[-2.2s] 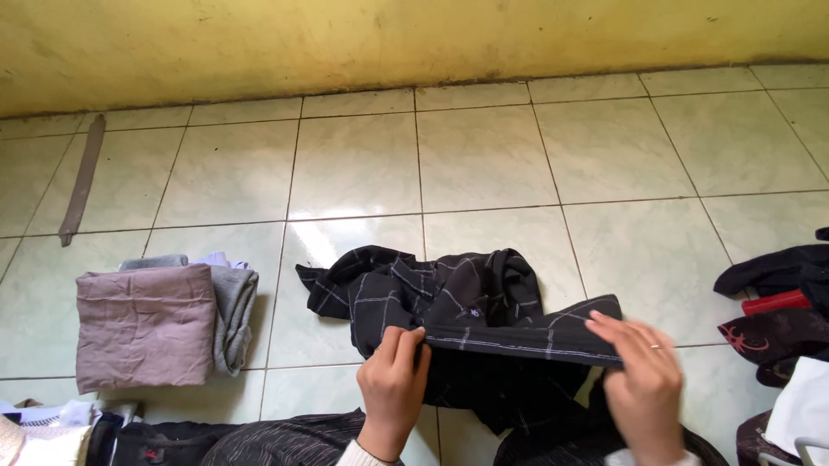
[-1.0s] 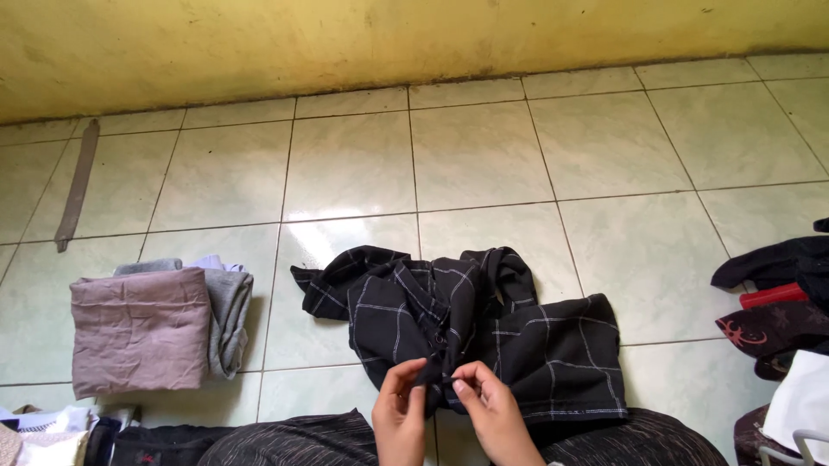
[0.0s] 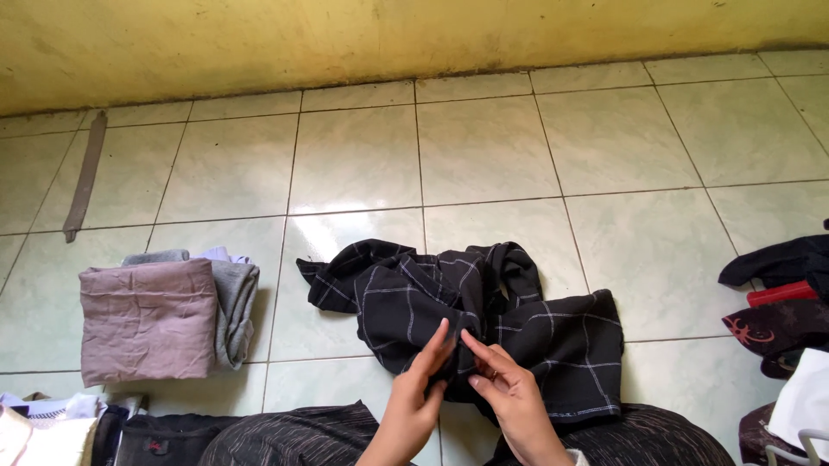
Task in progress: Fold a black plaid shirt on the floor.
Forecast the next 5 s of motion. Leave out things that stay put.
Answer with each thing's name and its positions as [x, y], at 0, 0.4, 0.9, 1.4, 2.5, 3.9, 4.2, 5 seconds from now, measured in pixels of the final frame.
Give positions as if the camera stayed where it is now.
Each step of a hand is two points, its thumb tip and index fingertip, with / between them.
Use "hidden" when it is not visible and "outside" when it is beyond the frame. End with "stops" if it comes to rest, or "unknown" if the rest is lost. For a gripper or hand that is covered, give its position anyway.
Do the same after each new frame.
left hand: [440, 388]/[445, 323] [448, 358]/[434, 349] [456, 360]/[460, 348] [460, 361]/[453, 350] [467, 360]/[461, 347] [464, 344]/[460, 334] [461, 326]/[459, 317] [466, 293]/[466, 291]
right hand: [470, 385]/[462, 337] [477, 361]/[485, 345] [485, 359]/[494, 343] [480, 367]/[488, 344] [485, 361]/[495, 329] [478, 353]/[479, 344] [478, 339]/[474, 327] [475, 303]/[475, 297]

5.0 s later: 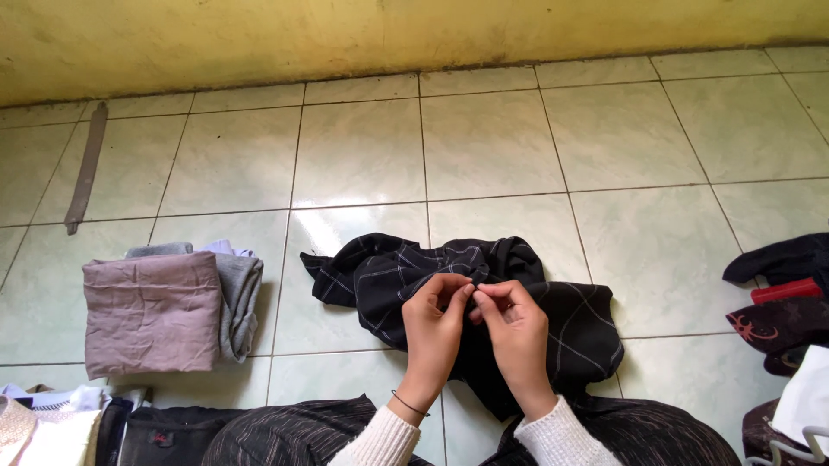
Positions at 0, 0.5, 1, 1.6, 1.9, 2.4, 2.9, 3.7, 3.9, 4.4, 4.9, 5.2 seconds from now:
left hand: [469, 288]/[470, 285] [446, 272]/[437, 269] [459, 316]/[447, 293] [457, 318]/[449, 312] [463, 332]/[466, 310] [468, 320]/[463, 315] [462, 321]/[464, 317] [469, 321]/[461, 325] stops
right hand: [478, 297]/[478, 291] [468, 315]/[478, 303] [504, 301]/[504, 288] [481, 330]/[472, 323] [467, 333]/[475, 318] [483, 322]/[479, 309] [476, 330]/[468, 316] [487, 319]/[505, 312] [487, 320]/[508, 323] [487, 318]/[505, 320] [486, 319]/[500, 311] [482, 322]/[497, 312]

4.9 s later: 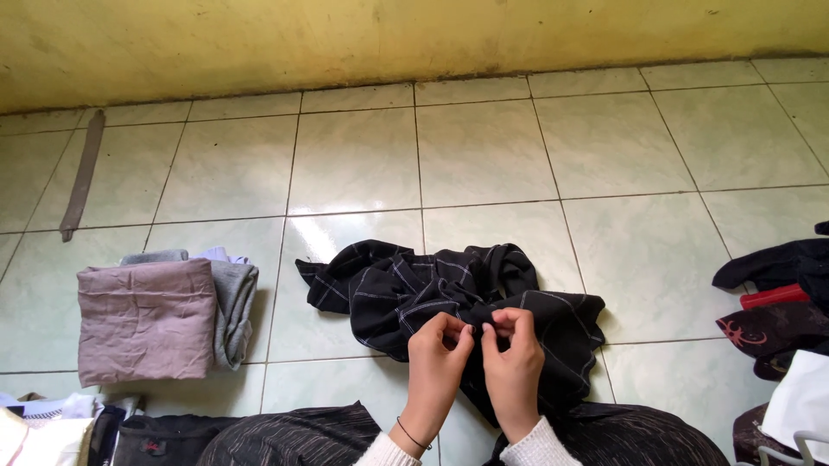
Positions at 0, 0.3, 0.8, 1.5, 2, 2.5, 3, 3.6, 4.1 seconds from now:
black plaid shirt: [464, 311] [464, 311] [473, 310] [465, 297] [474, 307] [471, 306] [477, 266] [445, 235] [442, 223]
left hand: [470, 328]/[464, 332] [470, 327]/[462, 331] [468, 320]/[463, 320] [469, 303]/[470, 302] [476, 273]/[480, 273] [460, 285]/[454, 274] [458, 156]/[449, 161] [438, 285]/[445, 261] [460, 265]/[458, 257]
right hand: [483, 326]/[497, 317] [480, 328]/[494, 319] [487, 326]/[496, 318] [476, 311]/[492, 301] [482, 299]/[497, 286] [504, 266]/[503, 260] [510, 194]/[510, 193] [488, 229]/[489, 227] [473, 272]/[476, 264]

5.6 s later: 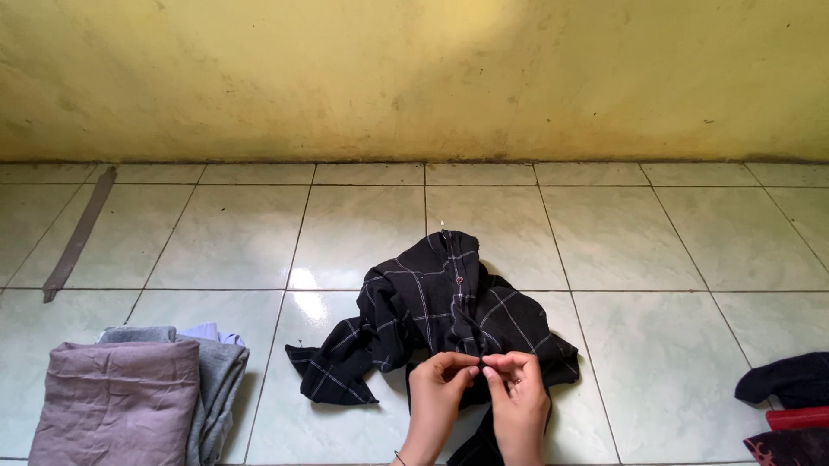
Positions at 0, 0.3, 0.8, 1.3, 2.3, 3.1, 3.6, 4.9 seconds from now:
black plaid shirt: [443, 324] [444, 322] [442, 326] [440, 326] [423, 335] [570, 349] [526, 384] [458, 347]
left hand: [474, 367]/[475, 360] [467, 364]/[468, 361] [473, 369]/[473, 366] [472, 369]/[465, 370] [400, 339]/[400, 339] [437, 410]/[440, 393] [375, 339]/[396, 339] [245, 229]/[250, 239]
right hand: [487, 369]/[499, 359] [483, 375]/[492, 358] [480, 375]/[491, 357] [493, 375]/[506, 360] [469, 400]/[466, 381] outside [418, 455]/[388, 442] [738, 324]/[745, 328]

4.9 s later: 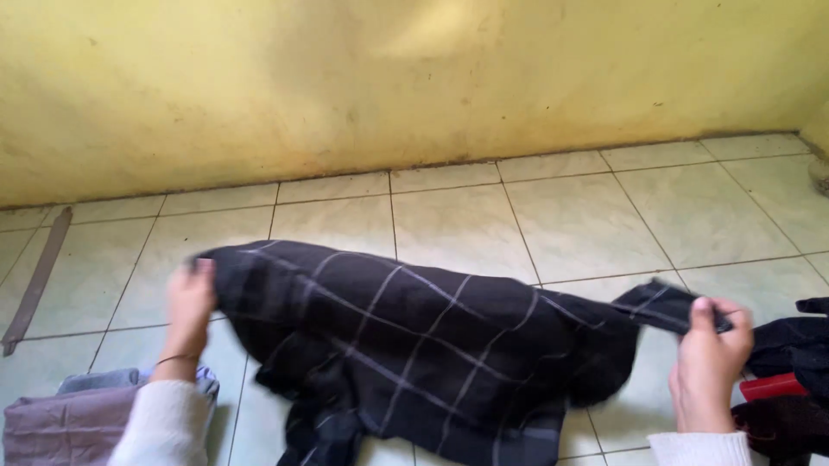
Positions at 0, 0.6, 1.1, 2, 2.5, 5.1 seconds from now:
black plaid shirt: [427, 352] [426, 356] [435, 363] [456, 378] [461, 406] [467, 345]
left hand: [209, 259]/[217, 268] [277, 423]/[281, 394] unknown
right hand: [687, 300]/[696, 303] [579, 389]/[580, 383] [618, 423]/[644, 385] [615, 400]/[617, 394] [612, 400]/[606, 387] [596, 411]/[597, 410]

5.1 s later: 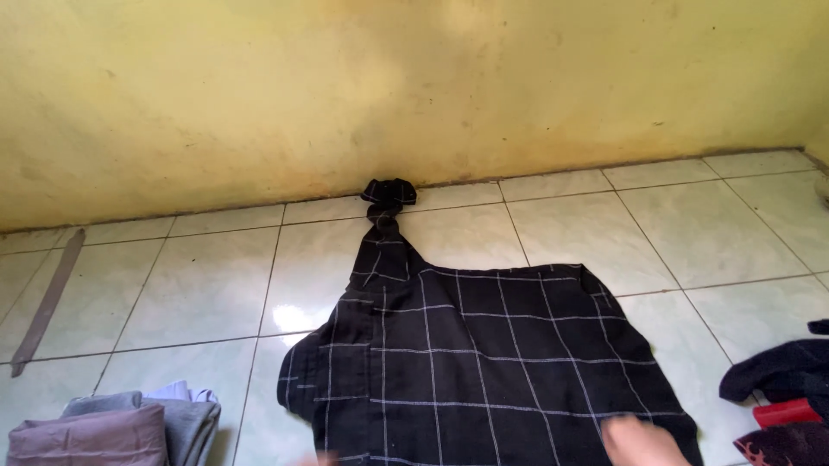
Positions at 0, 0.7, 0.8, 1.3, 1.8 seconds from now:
black plaid shirt: [473, 369] [464, 354] [466, 352] [461, 345] [455, 325]
left hand: [359, 448]/[350, 411] [384, 354]/[351, 322] [415, 372]/[390, 332] [431, 385]/[411, 338] [374, 348]/[350, 310]
right hand: [609, 440]/[609, 439] [588, 312]/[609, 308] [585, 311]/[606, 312] [562, 282]/[573, 279] [554, 253]/[570, 241]

